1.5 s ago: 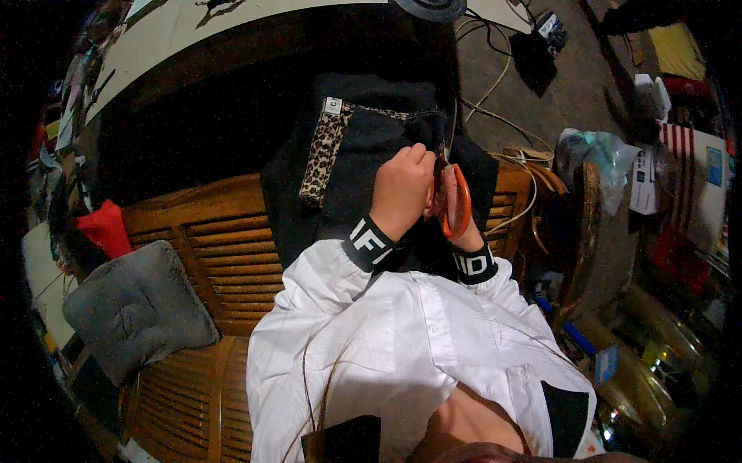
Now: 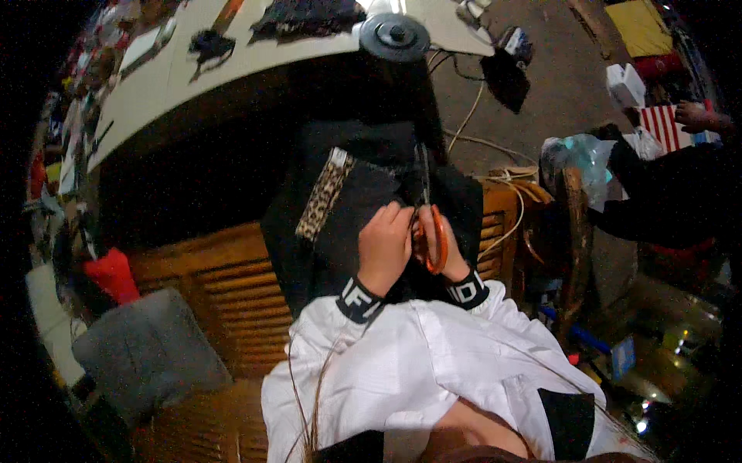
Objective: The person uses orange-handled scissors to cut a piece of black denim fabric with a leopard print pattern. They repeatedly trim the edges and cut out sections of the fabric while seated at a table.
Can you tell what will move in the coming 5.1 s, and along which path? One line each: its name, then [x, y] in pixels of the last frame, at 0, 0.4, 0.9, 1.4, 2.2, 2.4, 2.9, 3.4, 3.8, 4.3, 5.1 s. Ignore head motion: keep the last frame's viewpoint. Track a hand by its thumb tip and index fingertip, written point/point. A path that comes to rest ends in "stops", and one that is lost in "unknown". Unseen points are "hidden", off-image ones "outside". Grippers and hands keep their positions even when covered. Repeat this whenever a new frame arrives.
orange-handled scissors: [429, 214] [434, 204] [423, 205] [436, 191] [401, 214] [399, 222] [392, 217] [381, 221] [579, 195] [601, 182] [636, 241]
small black denim piece with leopard waistband: [354, 208] [354, 208] [355, 210] [338, 208] outside outside [321, 1] [312, 4] stops
clear and teal plastic bag: [577, 166] [577, 166] [577, 166] [577, 166] [577, 166] [577, 166] [577, 166] [577, 166] [577, 166] [584, 166] [595, 191]
left hand: [409, 224]/[412, 213] [404, 234]/[411, 216] [399, 234]/[404, 220] [306, 191]/[297, 175] outside outside [270, 21]/[258, 4] [318, 149]/[321, 143] [368, 201]/[373, 194] [571, 183]/[584, 182] [575, 162]/[582, 157]
right hand: [424, 209]/[416, 228] [425, 201]/[418, 214] [416, 199]/[412, 212] [436, 184]/[423, 201] [384, 230]/[393, 229] [384, 236]/[393, 233] [376, 230]/[386, 230] [372, 236]/[383, 233] [574, 191]/[574, 192] [592, 180]/[599, 188] [634, 228]/[630, 229]

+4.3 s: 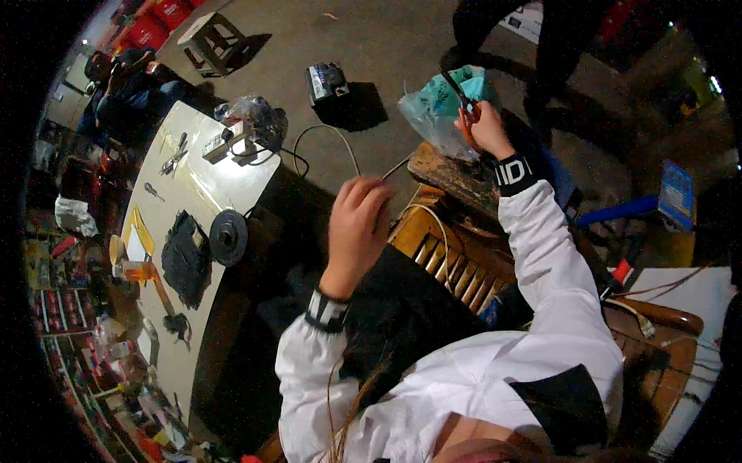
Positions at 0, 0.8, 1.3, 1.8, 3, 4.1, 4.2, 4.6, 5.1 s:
orange-handled scissors: [466, 104] [556, 105] [550, 110] [532, 119] [529, 130] [321, 360] [324, 354] [331, 350] [335, 347]
large black denim piece with leopard lining: hidden hidden hidden hidden [233, 407] [332, 324] [338, 328] [345, 320] [346, 313]
clear and teal plastic bag: [446, 106] [482, 107] [464, 106] [459, 111] [466, 93] [451, 105] stops
left hand: [384, 204]/[390, 190] [440, 110]/[442, 97] [462, 112]/[461, 106] [457, 120]/[456, 115] [262, 428]/[253, 423] [323, 357]/[335, 352] [317, 354]/[325, 339] [322, 349]/[333, 329] [328, 347]/[338, 329]
right hand: [455, 117]/[474, 109] [539, 97]/[538, 103] [537, 102]/[535, 108] [516, 111]/[516, 116] [500, 119]/[508, 110] [334, 360]/[326, 345] [295, 296]/[296, 286] [253, 133]/[252, 125] [241, 152]/[246, 127]

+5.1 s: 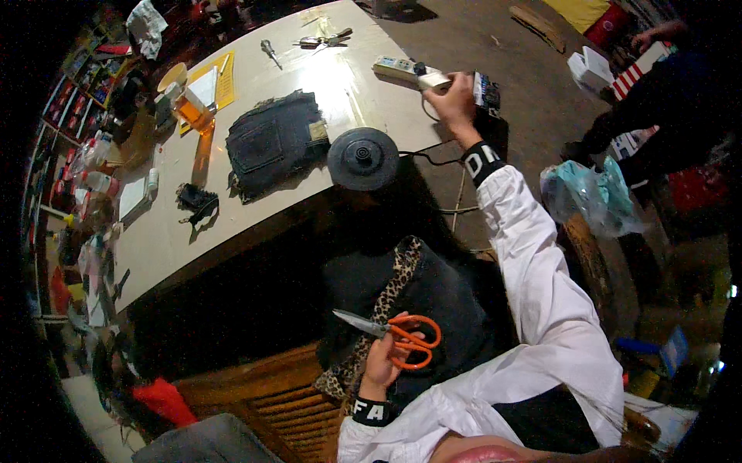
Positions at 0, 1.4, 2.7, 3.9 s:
round black kettle base: [363, 159] [392, 134] [489, 211] hidden
white power strip: [401, 71] [401, 71] [503, 201] [501, 212]
small white box: [434, 81] hidden [374, 111] [374, 111]
right hand: [421, 94]/[443, 79] [426, 121]/[433, 110] [483, 224]/[495, 227] [536, 212]/[538, 222]

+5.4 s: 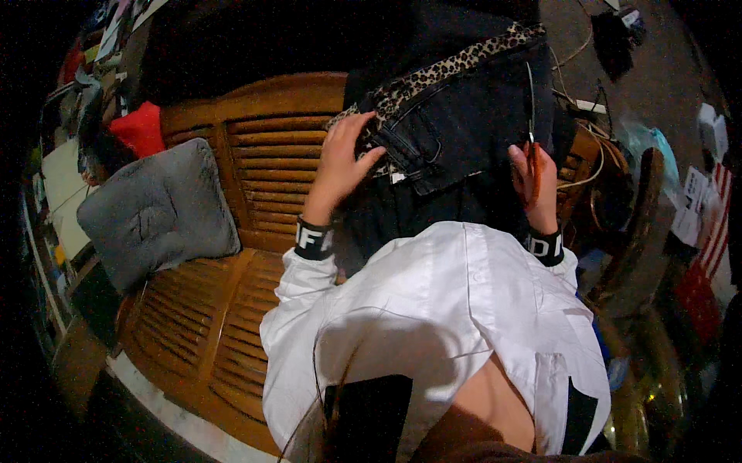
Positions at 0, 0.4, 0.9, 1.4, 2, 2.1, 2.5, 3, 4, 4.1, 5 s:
orange-handled scissors: [532, 145] [453, 144] [439, 120] [552, 102] [460, 100] [469, 95] [656, 224] [686, 240] [575, 153] [570, 148] [555, 142]
large black denim piece with leopard lining: [458, 113] [450, 110] [432, 114] [444, 114] [438, 86] [441, 82] [506, 89] [527, 60] [420, 102] stops
left hand: [378, 150]/[370, 117] [350, 141]/[333, 131] [327, 136]/[324, 122] [379, 142]/[363, 120] [427, 173]/[428, 146] [436, 179]/[438, 139] [451, 75]/[446, 27] outside [400, 155]/[396, 124] [403, 153]/[400, 122] [405, 159]/[411, 128]
right hand: [508, 148]/[516, 163] [421, 172]/[447, 137] [422, 130]/[443, 109] [527, 103]/[526, 102] [413, 134]/[464, 99] [424, 131]/[473, 98] [642, 199]/[668, 194] [666, 218]/[685, 224] [567, 142]/[560, 146] [564, 140]/[559, 146] [541, 132]/[548, 143]

